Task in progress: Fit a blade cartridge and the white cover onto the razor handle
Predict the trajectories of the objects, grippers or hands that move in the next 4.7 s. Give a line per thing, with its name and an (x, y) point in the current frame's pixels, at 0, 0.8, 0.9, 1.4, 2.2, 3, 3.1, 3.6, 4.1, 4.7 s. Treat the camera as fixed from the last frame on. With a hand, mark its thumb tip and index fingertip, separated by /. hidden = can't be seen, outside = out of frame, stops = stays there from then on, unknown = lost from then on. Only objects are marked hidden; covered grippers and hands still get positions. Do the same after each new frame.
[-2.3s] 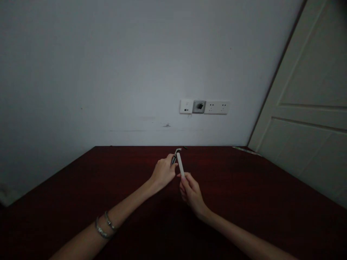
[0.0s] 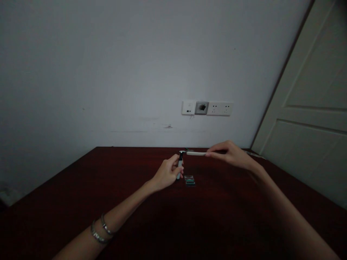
grey and black razor handle: (180, 164) (180, 163) (179, 162) (179, 162) (176, 161) (177, 164) (176, 164) (172, 155) (182, 165) (179, 162)
white toothbrush: (206, 154) (202, 154) (209, 151) (203, 152) (195, 164) (197, 166) (203, 163) (206, 161) (191, 178) (195, 174)
left hand: (183, 168)/(183, 166) (184, 166)/(183, 165) (183, 166)/(182, 164) (183, 166)/(182, 164) (171, 162)/(179, 160) (171, 162)/(179, 163) (171, 163)/(179, 163) (175, 160)/(177, 158) (188, 169)/(185, 165) (187, 167)/(183, 163)
right hand: (206, 155)/(204, 159) (205, 155)/(203, 159) (207, 153)/(206, 158) (203, 154)/(201, 159) (199, 165)/(201, 169) (199, 166)/(200, 172) (201, 166)/(204, 171) (206, 161)/(206, 168) (191, 173)/(190, 182) (194, 171)/(192, 179)

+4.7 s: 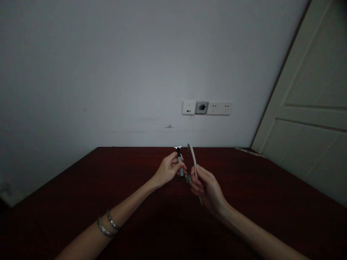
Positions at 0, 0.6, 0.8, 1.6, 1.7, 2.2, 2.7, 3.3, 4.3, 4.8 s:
white toothbrush: (196, 172) (191, 178) (197, 170) (188, 178) (191, 174) (194, 168) (197, 155) (210, 152) (202, 156) (208, 153)
left hand: (188, 165)/(183, 162) (187, 166)/(184, 162) (188, 167)/(184, 163) (186, 167)/(184, 162) (185, 167)/(183, 162) (182, 167)/(180, 163) (180, 163)/(179, 159) stops
right hand: (194, 169)/(192, 177) (193, 170)/(191, 178) (194, 169)/(192, 176) (189, 173)/(187, 181) (191, 171)/(188, 179) (192, 168)/(190, 175) (198, 159)/(194, 161) (207, 156)/(205, 156) (202, 158)/(200, 159) (206, 153)/(207, 160)

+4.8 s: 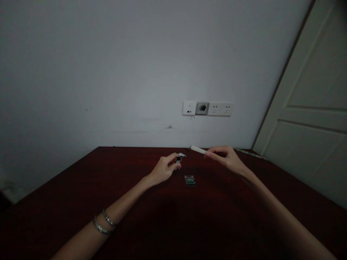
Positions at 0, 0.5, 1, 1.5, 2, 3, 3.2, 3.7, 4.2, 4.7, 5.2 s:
white toothbrush: (208, 154) (200, 168) (203, 168) (193, 180) (196, 177) (188, 172) (177, 183) (191, 164) (197, 163) (204, 161) (201, 171)
right hand: (205, 154)/(207, 161) (202, 168)/(204, 174) (200, 170)/(204, 175) (193, 176)/(191, 187) (191, 180)/(191, 192) (184, 172)/(182, 180) (178, 179)/(177, 189) (190, 166)/(192, 174) (199, 164)/(204, 171) (203, 161)/(206, 173) (200, 171)/(204, 183)

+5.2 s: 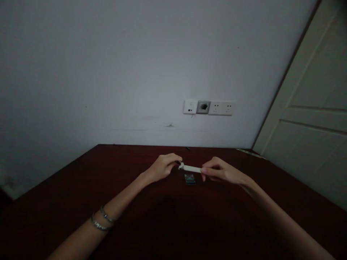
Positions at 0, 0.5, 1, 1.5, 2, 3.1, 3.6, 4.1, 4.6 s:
grey and black razor handle: (180, 165) (180, 161) (181, 162) (179, 160) (174, 156) (175, 159) (171, 156) (167, 153) (168, 155)
white toothbrush: (202, 170) (194, 167) (189, 174) (191, 176) (187, 168) (194, 159) (201, 157) (193, 190) (189, 194)
left hand: (175, 162)/(183, 163) (183, 165)/(184, 162) (184, 166)/(184, 164) (182, 165)/(183, 161) (179, 163)/(178, 160) (177, 164)/(178, 160) (173, 160)/(173, 157) (169, 156)/(170, 153) (171, 157)/(171, 154)
right hand: (201, 170)/(205, 182) (195, 162)/(193, 177) (189, 168)/(186, 183) (190, 169)/(188, 184) (186, 165)/(185, 177) (193, 159)/(195, 167) (200, 158)/(199, 165) (194, 190)/(189, 190) (189, 195)/(183, 194)

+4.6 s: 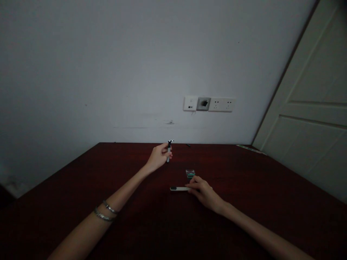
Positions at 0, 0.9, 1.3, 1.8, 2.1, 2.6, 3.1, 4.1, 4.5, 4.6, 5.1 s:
grey and black razor handle: (169, 151) (171, 153) (172, 153) (172, 154) (172, 154) (171, 153) (176, 158) (178, 159) (178, 160) (178, 160) (181, 160)
black and green blade cartridge: (188, 145) (188, 145) (188, 145) (187, 146) (186, 146) (185, 146) (181, 156) (188, 170) (188, 170) (189, 168) (188, 160)
left hand: (172, 154)/(172, 150) (174, 156)/(174, 153) (174, 157)/(175, 153) (175, 156)/(175, 153) (174, 157)/(175, 153) (174, 156)/(174, 153) (179, 161)/(179, 158) (181, 163)/(181, 160) (181, 163)/(182, 160) (182, 163)/(182, 160) (186, 164)/(184, 160)
right hand: (190, 190)/(184, 189) (192, 160)/(188, 158) (191, 147)/(192, 145) unknown

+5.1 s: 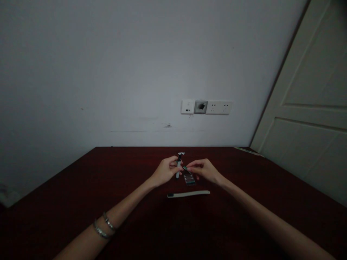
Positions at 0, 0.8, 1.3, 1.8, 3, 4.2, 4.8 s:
grey and black razor handle: (179, 165) (175, 161) (174, 159) (173, 160) (177, 163) stops
black and green blade cartridge: (185, 168) (181, 167) (188, 156) (184, 144) (179, 149) stops
left hand: (184, 169)/(183, 165) (180, 163)/(178, 160) (179, 162)/(176, 158) (180, 164)/(176, 159) (184, 169)/(180, 167) (182, 165)/(181, 170) (184, 165)/(180, 168)
right hand: (187, 169)/(186, 169) (188, 174)/(181, 168) (193, 157)/(190, 158) (189, 145)/(188, 146) (184, 149)/(181, 151) (183, 152)/(179, 154) (184, 150)/(181, 150)

